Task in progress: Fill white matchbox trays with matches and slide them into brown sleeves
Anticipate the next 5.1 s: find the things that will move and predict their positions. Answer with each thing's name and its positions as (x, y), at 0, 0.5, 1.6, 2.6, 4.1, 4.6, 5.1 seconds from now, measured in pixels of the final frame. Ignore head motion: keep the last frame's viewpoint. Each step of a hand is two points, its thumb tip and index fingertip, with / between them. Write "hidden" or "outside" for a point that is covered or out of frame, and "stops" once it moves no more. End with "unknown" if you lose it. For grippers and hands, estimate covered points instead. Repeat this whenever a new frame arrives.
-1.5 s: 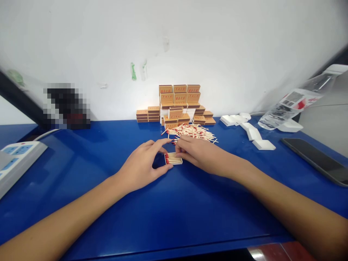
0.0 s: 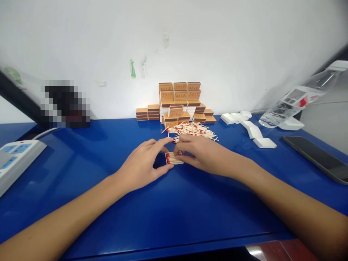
white matchbox tray: (174, 158) (174, 159) (173, 155) (173, 156) (181, 141) (181, 138) hidden
brown matchbox sleeve: (208, 111) (208, 111) (210, 111) (164, 138) (164, 142) (167, 139) (167, 135)
left hand: (172, 164)/(175, 141) (172, 165)/(175, 141) (173, 162)/(173, 141) (164, 149)/(160, 137) (163, 150)/(166, 135) (164, 146)/(163, 133) (162, 143)/(161, 129)
right hand: (177, 156)/(178, 159) (177, 155)/(176, 160) (207, 114)/(216, 119) (174, 152)/(177, 145) (184, 147)/(175, 134) (182, 141)/(184, 143) (169, 149)/(164, 135)

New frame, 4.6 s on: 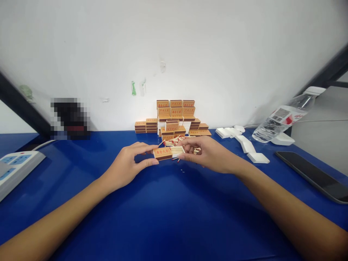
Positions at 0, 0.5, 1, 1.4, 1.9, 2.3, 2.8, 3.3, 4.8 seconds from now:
brown matchbox sleeve: (163, 153) (163, 150) (136, 124) (139, 120) stops
white matchbox tray: hidden hidden hidden hidden hidden hidden (223, 129) (169, 171) (169, 177)
left hand: (160, 160)/(160, 147) (158, 157)/(157, 143) (133, 128)/(131, 123) (136, 124)/(135, 118) (139, 126)/(137, 127) (144, 147)/(140, 150) (149, 151)/(147, 154) (166, 180)/(164, 159) (165, 187)/(165, 176)
right hand: (177, 155)/(179, 157) (164, 163)/(161, 149) (176, 152)/(171, 142) (179, 148)/(177, 145) (204, 132)/(205, 136) (228, 127)/(231, 129) (223, 129)/(225, 131) (175, 176)/(169, 177) (185, 158)/(190, 162)

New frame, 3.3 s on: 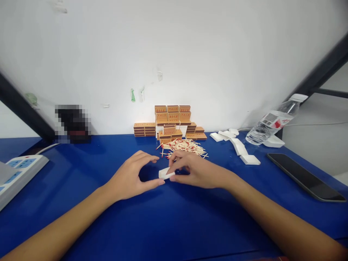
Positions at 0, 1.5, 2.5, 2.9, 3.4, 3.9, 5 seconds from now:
white matchbox tray: (166, 173) (166, 179) (166, 177) (166, 178) stops
left hand: (163, 181)/(161, 161) (162, 188)/(163, 177) stops
right hand: (172, 178)/(165, 178) (181, 161)/(186, 164) (177, 173)/(179, 172) (173, 174)/(176, 178) (167, 177)/(166, 178) (177, 167)/(176, 171) (172, 176)/(172, 179)

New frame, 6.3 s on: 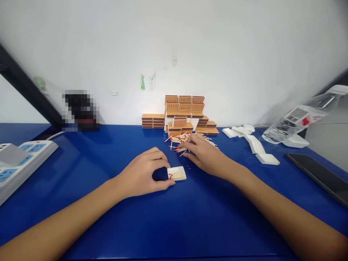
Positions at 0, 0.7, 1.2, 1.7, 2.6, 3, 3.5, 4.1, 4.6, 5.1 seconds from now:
white matchbox tray: (177, 173) (176, 173) (176, 172) (176, 172) (177, 175) (176, 172) (176, 170) (174, 168) (172, 165) (173, 168)
left hand: (174, 182)/(172, 173) (174, 181)/(172, 172) (174, 180)/(171, 171) (174, 182)/(172, 172) (174, 183)/(172, 175) (173, 180)/(170, 171) (172, 175)/(172, 168) (172, 175)/(171, 168) stops
right hand: (185, 152)/(179, 150) (183, 156)/(185, 159) (182, 165)/(181, 167) (185, 166)/(186, 170) (177, 161)/(173, 168) (181, 167)/(179, 171) (191, 148)/(195, 149) (183, 146)/(185, 147) (181, 149)/(182, 154) (179, 147)/(179, 150)

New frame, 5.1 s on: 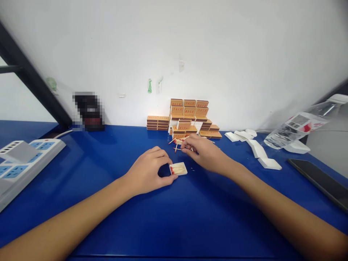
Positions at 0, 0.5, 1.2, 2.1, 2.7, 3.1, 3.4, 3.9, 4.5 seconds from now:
right hand: (184, 149)/(184, 151) (180, 149)/(175, 147) (181, 165)/(183, 169) (177, 143)/(174, 143) (179, 159)/(180, 162) (185, 144)/(185, 145) (178, 143)/(182, 145) (180, 146)/(184, 148) (184, 151)/(192, 156)

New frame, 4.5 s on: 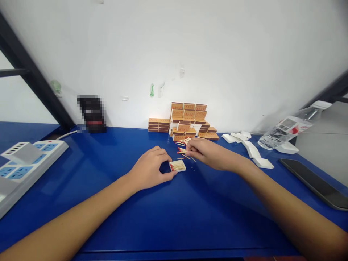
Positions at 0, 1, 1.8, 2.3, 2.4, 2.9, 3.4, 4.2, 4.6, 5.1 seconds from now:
white matchbox tray: (177, 166) (179, 168) (180, 171) (182, 171) (181, 171) (179, 174) (183, 172) (181, 168) (180, 166) (181, 163)
small bunch of red-tipped matches: (183, 151) (179, 167) (180, 171) (180, 171) (180, 171) hidden hidden hidden hidden hidden
left hand: (176, 172)/(173, 165) (178, 173)/(176, 167) (180, 176)/(177, 170) (180, 177)/(178, 170) (180, 176)/(178, 170) (180, 177)/(176, 173) (180, 178)/(179, 170) (178, 173)/(177, 166) (177, 171)/(176, 165) (178, 169)/(177, 163)
right hand: (185, 151)/(193, 156) (183, 165)/(185, 167) (184, 170)/(185, 172) (184, 169)/(182, 172) (183, 171)/(182, 173) (182, 170)/(174, 173) (187, 160)/(181, 162) (190, 151)/(183, 147) (183, 156)/(184, 157) (188, 152)/(189, 156)

